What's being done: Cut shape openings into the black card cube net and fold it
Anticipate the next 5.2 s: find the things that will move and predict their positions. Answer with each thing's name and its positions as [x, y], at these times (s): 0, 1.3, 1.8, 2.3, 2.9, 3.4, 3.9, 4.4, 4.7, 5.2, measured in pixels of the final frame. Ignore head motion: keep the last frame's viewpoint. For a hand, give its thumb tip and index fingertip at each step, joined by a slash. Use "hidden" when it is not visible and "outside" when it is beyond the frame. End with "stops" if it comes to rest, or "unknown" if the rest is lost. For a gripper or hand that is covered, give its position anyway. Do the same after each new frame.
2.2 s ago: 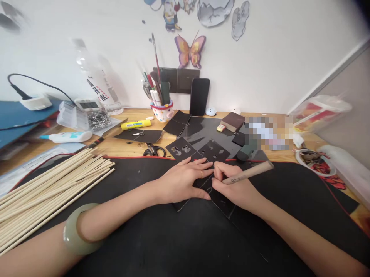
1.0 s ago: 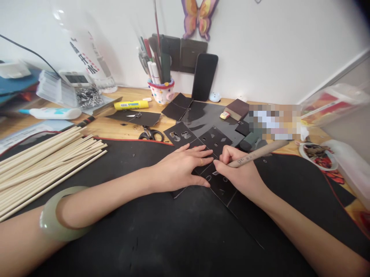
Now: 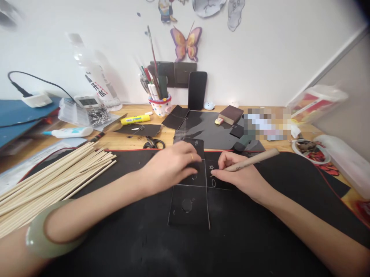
craft knife with beige handle: [249, 162] [254, 169] [252, 164] [252, 164] [255, 162] [256, 160] [259, 158] [259, 159] [259, 158] [262, 159]
left hand: [196, 170]/[199, 160] [195, 180]/[212, 178] [206, 181]/[213, 175] [211, 183]/[217, 180] [211, 184]/[215, 181] [211, 183]/[218, 184] [210, 181]/[218, 185] [203, 174]/[218, 185] [199, 173]/[216, 185] [206, 177]/[215, 177]
right hand: [213, 171]/[226, 171] [222, 175]/[233, 174] [220, 173]/[230, 175] [219, 173]/[231, 174] [222, 171]/[234, 174] [224, 170]/[237, 173] stops

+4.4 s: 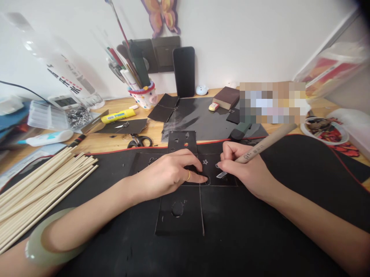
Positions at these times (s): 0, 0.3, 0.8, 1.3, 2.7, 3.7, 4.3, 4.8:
black card cube net: [193, 168] [193, 169] [193, 168] [191, 168] [184, 164] [207, 161] [183, 192] [175, 187]
craft knife with beige handle: [260, 148] [261, 147] [264, 148] [261, 147] [236, 212] [243, 143] [222, 173] [197, 165]
left hand: [193, 172]/[212, 183] [189, 172]/[210, 183] [197, 175]/[208, 174] [206, 199]/[206, 169] [167, 205]/[168, 193] [193, 171]/[194, 168] [160, 199]/[168, 194] [151, 208]/[159, 200]
right hand: [220, 163]/[238, 166] [220, 164]/[236, 165] [218, 162]/[235, 165] [213, 157]/[229, 163] [222, 203]/[216, 191] [217, 139]/[212, 141] [181, 180]/[188, 189] [167, 180]/[175, 180]

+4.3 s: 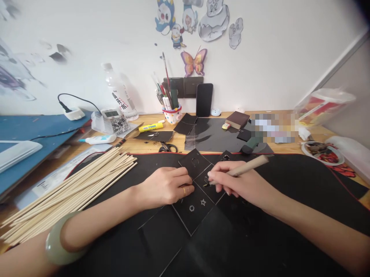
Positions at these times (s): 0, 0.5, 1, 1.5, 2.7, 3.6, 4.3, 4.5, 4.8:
black card cube net: [207, 187] [201, 182] [201, 182] [200, 182] [200, 181] [200, 181] [201, 181] stops
craft knife with beige handle: [239, 170] [219, 166] [219, 167] [219, 167] [223, 169] [223, 168] [221, 156] [224, 155] [225, 154]
left hand: [191, 189]/[194, 189] [184, 195]/[187, 193] [183, 194]/[185, 195] [183, 193]/[185, 195] [183, 196]/[185, 196] [183, 196]/[184, 197] [189, 190]/[190, 189] [188, 188]/[189, 189] [188, 192]/[188, 191]
right hand: [210, 173]/[213, 182] [195, 177]/[200, 177] [191, 175]/[200, 179] [193, 176]/[201, 177] [196, 176]/[203, 177] [198, 178]/[206, 178] [197, 169]/[207, 174] [197, 165]/[209, 172] [198, 165]/[208, 172]

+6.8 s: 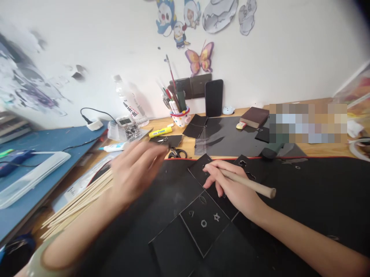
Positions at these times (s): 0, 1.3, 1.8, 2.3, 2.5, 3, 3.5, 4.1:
black card cube net: [220, 192] [223, 203] [213, 133] [222, 127] [223, 124] [223, 124] [219, 127] [209, 189]
craft knife with beige handle: [241, 181] [301, 140] [300, 136] [287, 168] [290, 162] [297, 163] [304, 155] [354, 115]
left hand: [161, 168]/[171, 154] [213, 215]/[204, 201] [208, 146]/[202, 151] [214, 144]/[213, 148] [209, 140]/[214, 144] [211, 140]/[216, 140] [217, 144]/[216, 140] [224, 255]/[213, 249]
right hand: [210, 167]/[205, 175] [272, 127]/[262, 126] [273, 122]/[256, 128] [238, 151]/[240, 154] [239, 148]/[245, 152] [239, 149]/[240, 151] [243, 140]/[240, 146] [273, 119]/[263, 128]

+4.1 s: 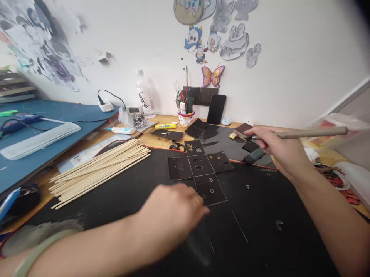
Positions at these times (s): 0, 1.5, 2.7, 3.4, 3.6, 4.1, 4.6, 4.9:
craft knife with beige handle: [295, 134] [242, 174] [244, 179] [244, 179] [244, 178] [242, 176] [242, 180] [243, 179]
left hand: [206, 209]/[197, 211] [230, 223]/[216, 216] [223, 224]/[217, 212] [226, 218]/[212, 218] [226, 220]/[213, 218] [225, 221]/[233, 213] [230, 234]/[224, 217] [228, 239]/[219, 223]
right hand: [253, 129]/[247, 135] [212, 177]/[223, 182] [214, 182]/[223, 183] [216, 183]/[223, 183] [215, 182]/[224, 183] [212, 179]/[222, 183] [215, 182]/[222, 183] [216, 183]/[223, 183]

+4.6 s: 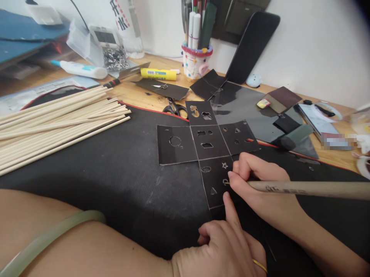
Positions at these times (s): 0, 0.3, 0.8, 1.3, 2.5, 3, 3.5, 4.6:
black card cube net: [211, 150] [212, 150] [213, 150] [250, 170] [238, 160] [242, 160] [246, 161] [240, 160]
craft knife with beige handle: [301, 188] [302, 186] [346, 173] outside [294, 192] [268, 196] [274, 186] [292, 187]
left hand: outside/[247, 237] [248, 268]/[232, 236] [264, 270]/[245, 219] [194, 242]/[206, 234] [211, 242]/[216, 218] unknown
right hand: [234, 174]/[253, 183] [235, 175]/[255, 183] [247, 155]/[266, 171] [262, 173]/[285, 183] [225, 177]/[243, 189] [229, 184]/[244, 191] [228, 182]/[246, 188] [228, 179]/[244, 187]

